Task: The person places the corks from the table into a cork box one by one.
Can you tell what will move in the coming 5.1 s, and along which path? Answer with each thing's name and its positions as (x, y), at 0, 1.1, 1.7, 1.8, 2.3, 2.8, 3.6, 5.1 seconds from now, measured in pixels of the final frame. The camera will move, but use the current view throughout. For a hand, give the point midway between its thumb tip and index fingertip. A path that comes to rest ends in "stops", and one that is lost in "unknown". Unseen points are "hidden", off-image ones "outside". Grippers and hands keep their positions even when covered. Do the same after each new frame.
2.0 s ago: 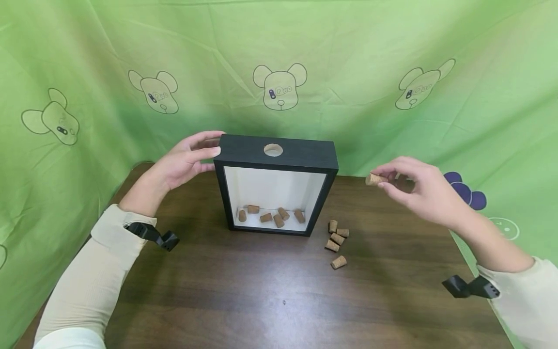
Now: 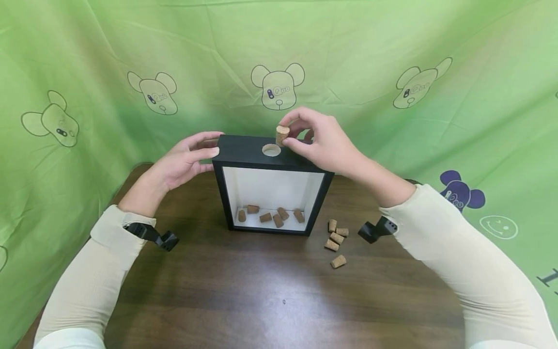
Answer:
brown cork: (282, 135) (243, 206) stops
brown cork: (338, 262) (338, 262) (338, 262) (338, 262) (338, 262) (338, 262) (338, 262) (352, 241)
right hand: (298, 135) (312, 138) (377, 157) (383, 165) (392, 201) (380, 236) (357, 255) (363, 243)

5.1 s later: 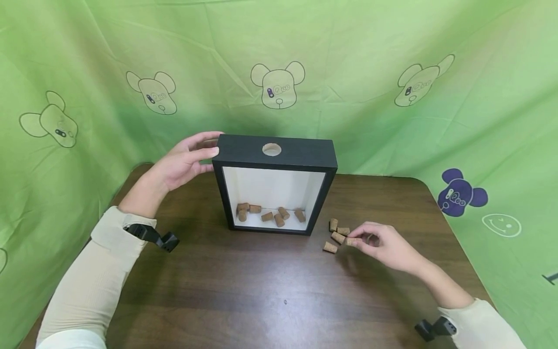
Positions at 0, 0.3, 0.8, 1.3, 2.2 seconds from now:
brown cork: (353, 241) (364, 231) (375, 207) (380, 178) (348, 140)
right hand: (365, 242) (377, 231) (388, 208) (394, 179) (359, 136)

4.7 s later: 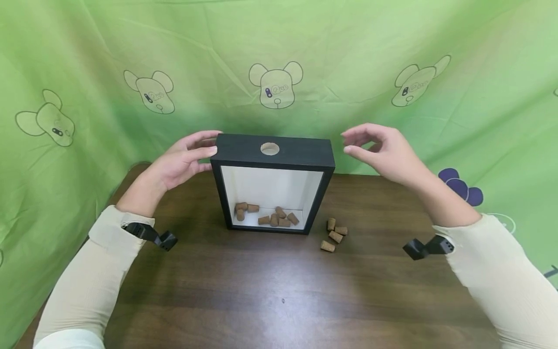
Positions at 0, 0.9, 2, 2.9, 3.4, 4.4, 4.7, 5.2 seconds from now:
brown cork: (341, 230) (341, 230) (341, 230) (350, 228) (359, 215) (365, 189) (364, 181) (357, 167)
right hand: (358, 143) (376, 191) (356, 229) (365, 227) (374, 214) (380, 187) (379, 179) (371, 163)

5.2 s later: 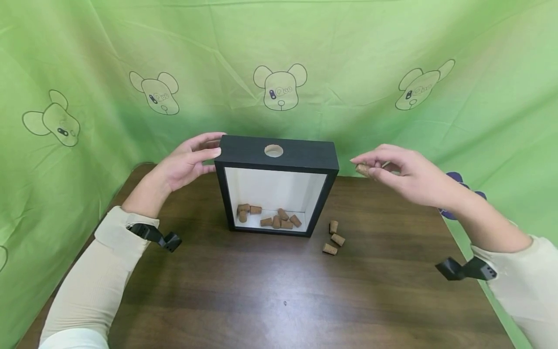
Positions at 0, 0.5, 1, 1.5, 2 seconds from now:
brown cork: (364, 170) (336, 148) (306, 141) (284, 141) (274, 172)
right hand: (375, 166) (349, 147) (319, 139) (298, 140) (294, 142)

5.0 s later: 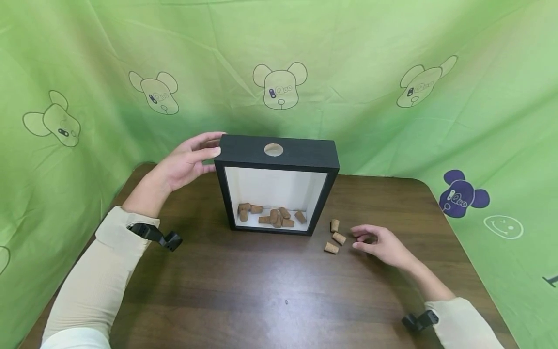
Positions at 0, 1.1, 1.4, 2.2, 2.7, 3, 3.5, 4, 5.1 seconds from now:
brown cork: (339, 238) (339, 237) (343, 239) (362, 224) (370, 210) (372, 199) (375, 183) (368, 166) (322, 145)
brown cork: (335, 225) (323, 224) (319, 226) stops
right hand: (367, 238) (353, 239) (357, 238) (376, 225) (383, 211) (386, 201) (389, 185) (379, 167) (332, 143)

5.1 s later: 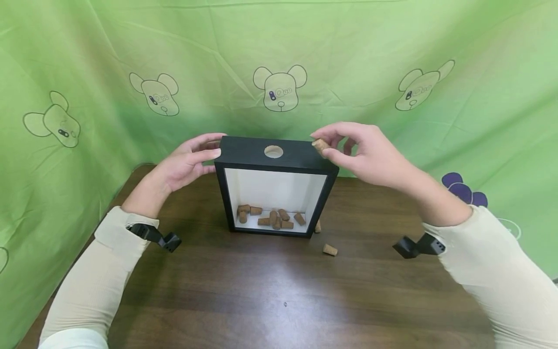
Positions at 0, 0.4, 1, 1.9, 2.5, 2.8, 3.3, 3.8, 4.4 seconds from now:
brown cork: (322, 147) (296, 142) (274, 146) (250, 219) stops
right hand: (332, 145) (309, 141) (288, 144) (307, 139) (356, 140) (370, 147) (378, 174) (376, 212) (358, 240)

